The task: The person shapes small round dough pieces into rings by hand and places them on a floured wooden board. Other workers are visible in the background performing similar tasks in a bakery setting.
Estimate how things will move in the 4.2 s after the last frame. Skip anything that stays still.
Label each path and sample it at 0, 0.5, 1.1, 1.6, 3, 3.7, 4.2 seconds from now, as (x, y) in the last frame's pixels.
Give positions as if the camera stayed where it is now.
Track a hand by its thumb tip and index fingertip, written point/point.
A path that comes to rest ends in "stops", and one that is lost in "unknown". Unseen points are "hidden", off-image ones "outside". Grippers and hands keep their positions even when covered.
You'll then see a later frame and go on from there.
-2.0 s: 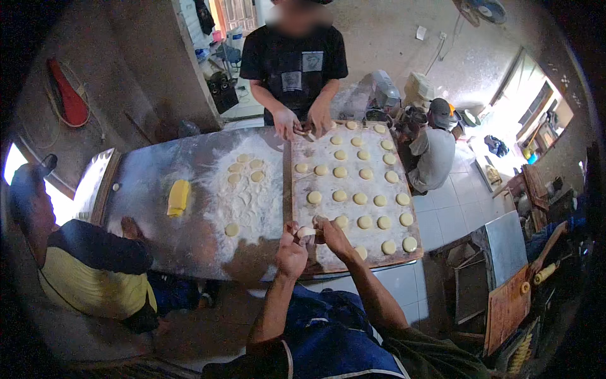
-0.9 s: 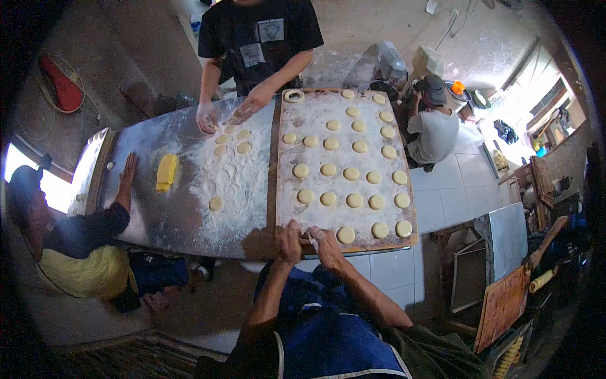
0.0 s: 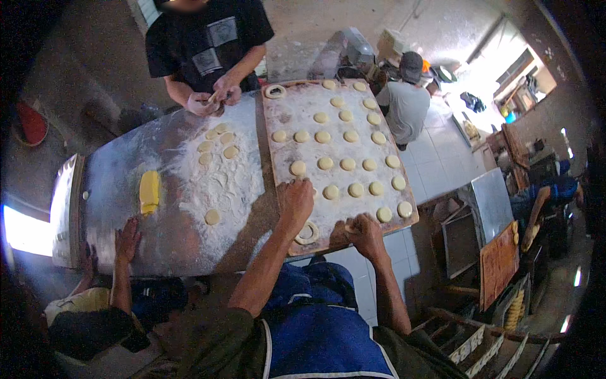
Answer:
dough piece: (351, 226) (235, 210) (251, 214) (291, 208) (301, 195) stops
dough piece: (302, 190) (211, 213) (221, 215) stops
dough piece: (330, 192) (330, 192) (330, 192) (330, 192) (337, 188) (241, 206) (270, 216)
left hand: (313, 191)/(306, 180) (218, 214)/(208, 204) (259, 220)/(253, 206) (276, 198)/(283, 204) (301, 190)/(290, 183) (233, 218)/(227, 214) (266, 217)/(262, 202)
right hand: (350, 233)/(356, 223) (240, 213)/(245, 206) (263, 225)/(258, 204) (301, 189)/(294, 208) (336, 195)/(336, 181) (244, 212)/(248, 204) (271, 215)/(271, 203)

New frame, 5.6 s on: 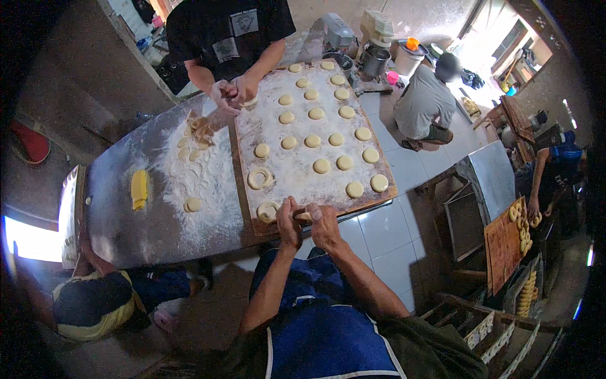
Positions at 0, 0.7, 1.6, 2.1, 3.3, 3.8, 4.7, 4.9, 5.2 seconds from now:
dough piece: (321, 166) (321, 166) (212, 192) (212, 197) (296, 180) (302, 191) (296, 178) stops
dough piece: (355, 189) (355, 189) (355, 189) (355, 189) (355, 189) (355, 189) (355, 196) (279, 194) (215, 192)
left hand: (291, 202)/(298, 213) (267, 198)/(263, 183) (196, 226)/(196, 221) (213, 196)/(214, 194) (280, 168)/(285, 174) (292, 182)/(289, 184) (263, 181)/(257, 176) (203, 208)/(202, 207) (193, 214)/(192, 213)
right hand: (313, 207)/(305, 218) (309, 228)/(304, 211) (211, 190)/(215, 183) (216, 201)/(218, 182) (297, 166)/(298, 189) (303, 170)/(304, 188) (357, 200)/(361, 193) (279, 201)/(280, 193) (213, 188)/(218, 182)

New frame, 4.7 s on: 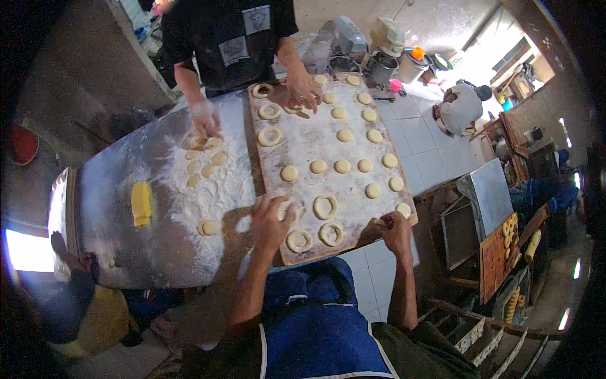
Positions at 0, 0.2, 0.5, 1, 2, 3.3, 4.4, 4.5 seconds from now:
dough piece: (379, 223) (309, 223) (230, 212) (240, 220) (333, 225) (359, 225) stops
dough piece: (372, 190) (372, 190) (372, 190) (372, 190) (372, 190) (355, 195) (264, 222) (266, 219)
left hand: (291, 207)/(285, 202) (222, 233)/(220, 232) (210, 239)/(208, 237) (235, 217)/(236, 211) (311, 206)/(321, 213) (273, 239)/(270, 235) (261, 230)/(257, 214) (266, 226)/(260, 211)
right hand: (380, 226)/(384, 220) (308, 229)/(308, 220) (228, 207)/(233, 201) (245, 226)/(244, 207) (350, 206)/(331, 225) (343, 202)/(344, 194) (269, 214)/(265, 206) (280, 206)/(274, 210)

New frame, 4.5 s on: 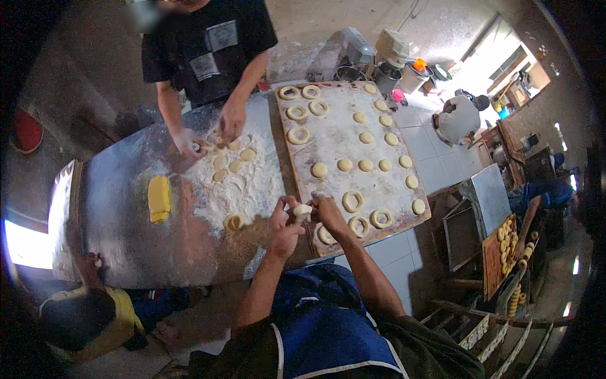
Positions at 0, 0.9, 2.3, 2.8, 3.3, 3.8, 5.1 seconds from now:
dough piece: (302, 210) (375, 206) (378, 194) stops
dough piece: (419, 207) (419, 207) (414, 212) (251, 202) (268, 209) (312, 206) (403, 221)
left hand: (303, 217)/(296, 202) (367, 191)/(368, 199) (285, 206)/(280, 202) (223, 232)/(221, 229) (267, 209)/(263, 204) (296, 210)/(292, 199) (399, 210)/(397, 200)
right hand: (312, 200)/(305, 204) (386, 191)/(371, 208) (407, 213)/(411, 209) (249, 199)/(254, 191) (271, 216)/(272, 195) (322, 190)/(315, 205) (417, 214)/(406, 220)

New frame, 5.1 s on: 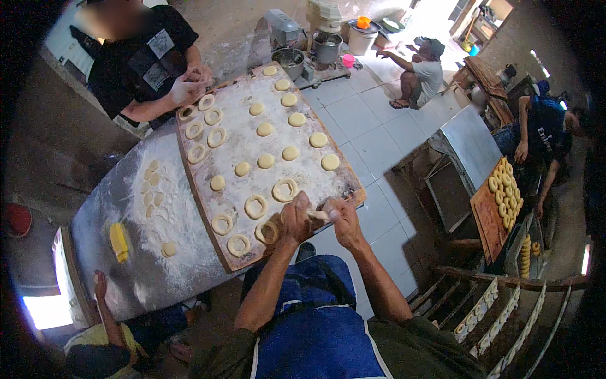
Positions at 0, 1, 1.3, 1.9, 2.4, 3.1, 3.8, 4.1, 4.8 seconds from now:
dough piece: (329, 162) (329, 164) (184, 238) (183, 241) (218, 225) (287, 202) (322, 191) (311, 178) (311, 178)
left hand: (311, 203)/(308, 192) (184, 248)/(181, 245) (151, 274)/(149, 273) (183, 238)/(182, 231) (205, 219)/(206, 218) (275, 185)/(279, 192) (314, 186)/(307, 176) (302, 166)/(299, 167) (294, 157)/(290, 150)
right hand: (331, 205)/(323, 212) (324, 170)/(331, 160) (190, 236)/(192, 228) (188, 246)/(187, 227) (222, 210)/(224, 220) (290, 187)/(287, 199) (325, 178)/(321, 191) (322, 182)/(331, 171) (322, 147)/(325, 142)

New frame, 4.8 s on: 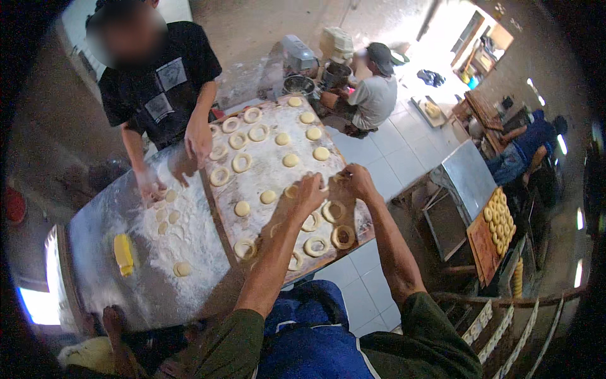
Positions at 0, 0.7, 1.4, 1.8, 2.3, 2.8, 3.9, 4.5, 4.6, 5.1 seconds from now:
dough piece: (340, 177) (193, 237) (197, 251) (234, 247) (289, 232) (358, 227) (365, 222) (349, 231) stops
dough piece: (317, 184) (186, 268) (187, 259) (187, 259) (187, 259) (187, 259) (187, 259) (203, 261) (205, 263) (215, 259)
left hand: (318, 189)/(315, 183) (191, 262)/(183, 256) (213, 255)/(206, 242) (230, 236)/(231, 231) (270, 219)/(282, 227) (344, 211)/(341, 211) (191, 266)/(185, 264) (197, 267)/(196, 260) (200, 269)/(198, 260) (205, 268)/(200, 253)
right hand: (341, 181)/(344, 177) (198, 234)/(203, 227) (212, 248)/(210, 237) (247, 225)/(248, 241) (296, 214)/(297, 236) (364, 220)/(354, 228) (360, 233)/(369, 218) (201, 268)/(202, 251) (200, 268)/(202, 250) (223, 245)/(223, 250)

